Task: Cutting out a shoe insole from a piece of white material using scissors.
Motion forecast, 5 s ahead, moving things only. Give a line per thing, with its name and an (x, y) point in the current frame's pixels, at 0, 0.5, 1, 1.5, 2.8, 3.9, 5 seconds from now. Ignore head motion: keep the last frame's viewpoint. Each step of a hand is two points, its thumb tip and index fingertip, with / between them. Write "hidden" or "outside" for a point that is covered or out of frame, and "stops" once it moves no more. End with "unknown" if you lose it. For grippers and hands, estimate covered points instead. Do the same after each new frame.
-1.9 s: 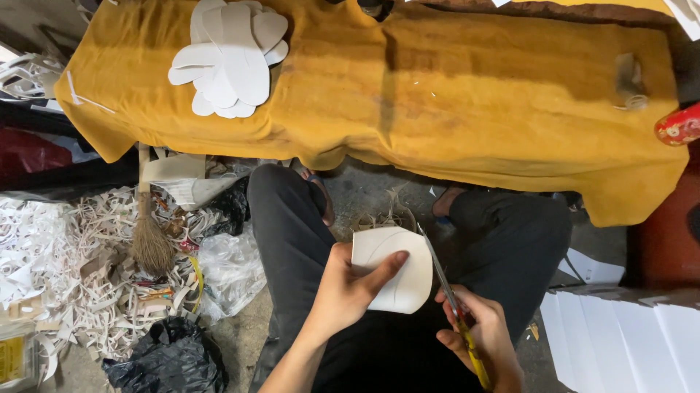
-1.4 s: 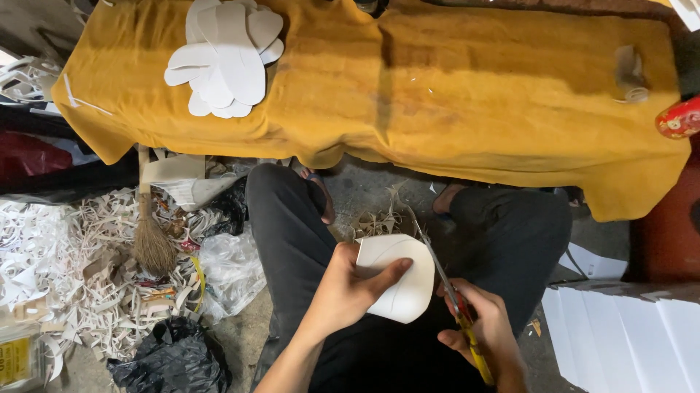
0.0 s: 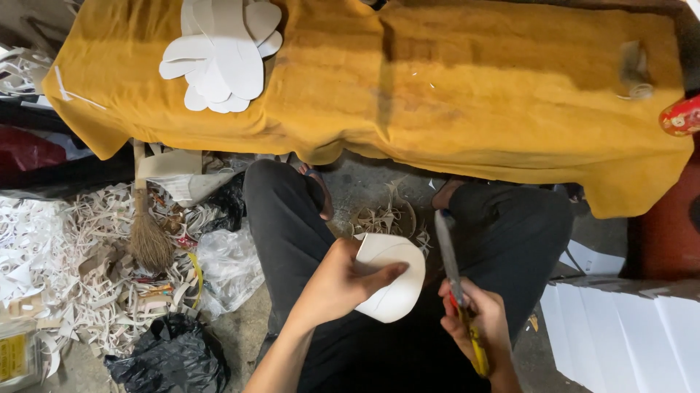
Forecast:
scissors with yellow and red handles: (457, 293) (480, 261) (435, 282) (434, 303) (427, 303) (437, 303) (438, 302)
white sheet with insole outline: (390, 276) (378, 290) (348, 259) (353, 256) (350, 254) (362, 251) (352, 228)
left hand: (407, 267)/(376, 283) (294, 250)/(341, 261) (410, 268)/(401, 289) (410, 256)/(417, 299) (404, 247)/(406, 298) (412, 254)/(410, 294) (393, 248)/(388, 248)
right hand: (438, 316)/(440, 298) (456, 260)/(452, 246) (410, 277)/(415, 284) (431, 339)/(408, 281) (419, 332)/(403, 281) (427, 340)/(414, 307) (426, 343)/(419, 310)

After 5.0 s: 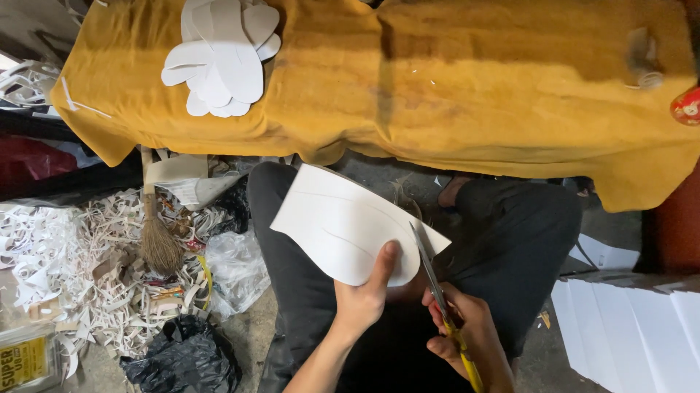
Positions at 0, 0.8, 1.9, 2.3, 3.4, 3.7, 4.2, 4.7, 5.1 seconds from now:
white sheet with insole outline: (352, 227) (357, 228) (375, 216) (346, 190) (374, 190) (382, 193) (380, 199) (390, 205) (393, 216)
left hand: (393, 247)/(389, 247) (403, 250)/(399, 262) (402, 253)/(396, 239) (382, 238)/(380, 248) (402, 251)/(397, 235) (402, 253)/(400, 236) (402, 255)/(397, 229) (389, 248)/(385, 210) (394, 237)/(390, 214)

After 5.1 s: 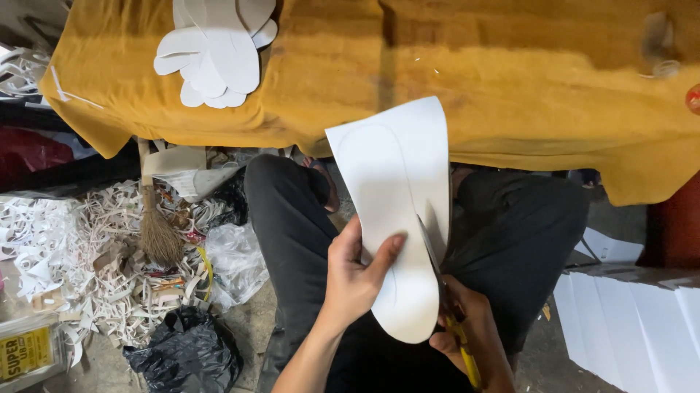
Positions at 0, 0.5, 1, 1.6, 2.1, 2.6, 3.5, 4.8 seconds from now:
scissors with yellow and red handles: (443, 293) (435, 290) (432, 292) (434, 284) (430, 278) (431, 280) (433, 283) (436, 292)
white sheet with insole outline: (396, 213) (389, 221) (390, 226) (398, 242) (397, 247) (400, 264) (407, 280) (390, 294)
left hand: (396, 235)/(392, 211) (392, 241)/(388, 208) (391, 243)/(389, 212) (404, 255)/(401, 221) (393, 212)/(398, 211) (400, 234)/(395, 249) (403, 235)/(385, 270) (402, 236)/(376, 266)
right hand: (430, 336)/(432, 308) (429, 296)/(423, 308) (425, 309)/(427, 317) (432, 285)/(435, 308) (425, 301)/(430, 312) (435, 294)/(418, 280) (435, 286)/(417, 294) (418, 334)/(428, 297)

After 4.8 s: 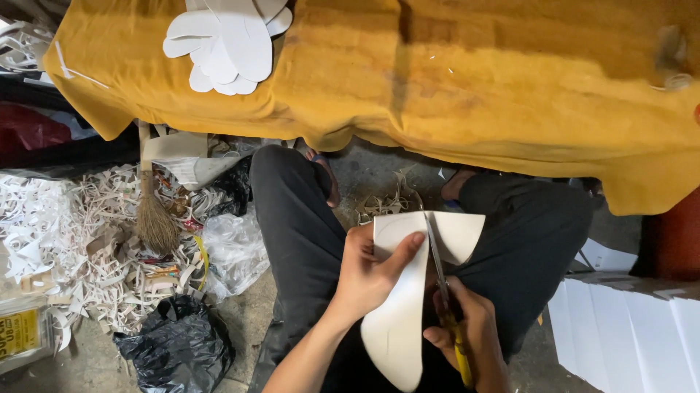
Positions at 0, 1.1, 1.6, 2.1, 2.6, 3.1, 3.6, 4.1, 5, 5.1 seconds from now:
scissors with yellow and red handles: (444, 293) (457, 294) (467, 296) (476, 296) (480, 290) (446, 295) (450, 297) (453, 293) (459, 291) (461, 292)
white sheet with insole outline: (405, 293) (385, 296) (381, 303) (380, 315) (370, 290) (379, 243) (374, 251) (354, 247) (357, 222) (362, 220)
left hand: (420, 234)/(391, 264) (433, 251)/(395, 275) (432, 258)/(402, 278) (439, 272)/(424, 282) (339, 241)/(365, 253) (427, 237)/(427, 266) (428, 251)/(426, 277) (435, 250)/(431, 278) (439, 251)/(424, 279) (439, 251)/(423, 281)
right hand: (427, 333)/(435, 297) (441, 341)/(444, 298) (441, 343)/(458, 298) (451, 340)/(468, 284) (453, 328)/(466, 289) (423, 330)/(427, 282) (425, 333)/(433, 289) (428, 333)/(433, 285) (437, 340)/(445, 290) (435, 338)/(448, 292)

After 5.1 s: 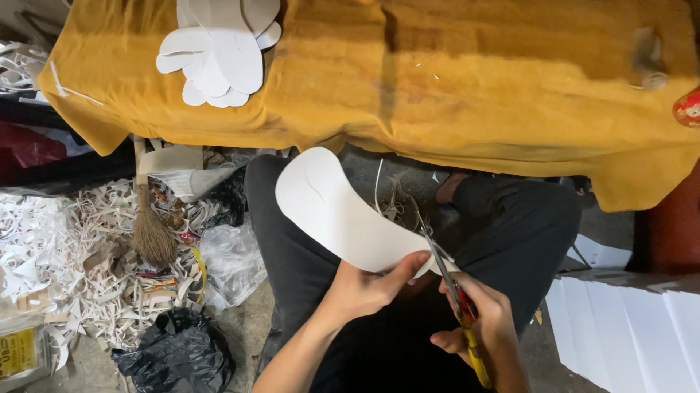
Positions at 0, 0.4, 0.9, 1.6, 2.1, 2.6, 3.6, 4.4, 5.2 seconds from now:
scissors with yellow and red handles: (454, 291) (458, 293) (465, 293) (425, 243) (406, 234) (409, 212) (492, 245) (462, 301) (458, 306)
white sheet with insole outline: (349, 223) (362, 218) (372, 214) (354, 158) (214, 47) (224, 51) stops
white sheet with curved sides: hidden hidden hidden hidden outside outside (413, 233) (407, 284) (397, 289)
left hand: (427, 251)/(414, 281) (428, 255)/(415, 274) (428, 255)/(416, 268) (362, 175)/(353, 153) (232, 40)/outside outside (421, 288)/(413, 236) (418, 270)/(415, 278) (415, 260)/(415, 281)
right hand: (430, 338)/(442, 292) (430, 337)/(449, 296) (439, 325)/(453, 297) (409, 247)/(409, 256) (395, 236)/(395, 242) (476, 213)/(475, 206) (455, 258)/(460, 253) (441, 317)/(446, 304) (437, 339)/(441, 294)

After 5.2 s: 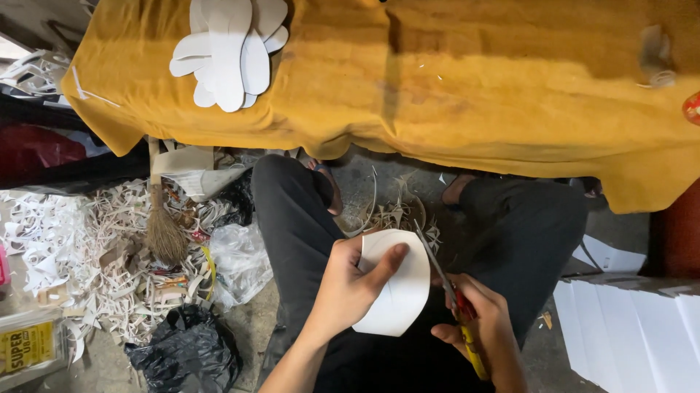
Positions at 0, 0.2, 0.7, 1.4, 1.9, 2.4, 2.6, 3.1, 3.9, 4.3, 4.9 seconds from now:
scissors with yellow and red handles: (452, 295) (456, 295) (457, 293) (455, 294) (457, 288) (453, 294) (452, 296) (458, 293) (464, 294) (449, 286) (440, 287)
white sheet with curved sides: (396, 282) (397, 287) (392, 286) (395, 291) (391, 288) (391, 287) (391, 288) (391, 290) (387, 289) (346, 287) (346, 268)
left hand: (404, 245)/(405, 266) (409, 249)/(400, 273) (408, 248)/(405, 264) (413, 254)/(406, 272) (409, 249)/(409, 264) (410, 249)/(409, 265) (411, 250)/(414, 263) (413, 251)/(415, 262) (415, 266)/(426, 261) (375, 285)/(382, 277) (422, 248)/(422, 288)
right hand: (429, 325)/(436, 285) (430, 327)/(441, 279) (427, 321)/(448, 282) (427, 326)/(447, 278) (424, 329)/(448, 277) (424, 331)/(443, 277) (425, 329)/(438, 278) (426, 323)/(450, 279) (431, 327)/(455, 282) (429, 317)/(438, 285) (418, 324)/(421, 276)

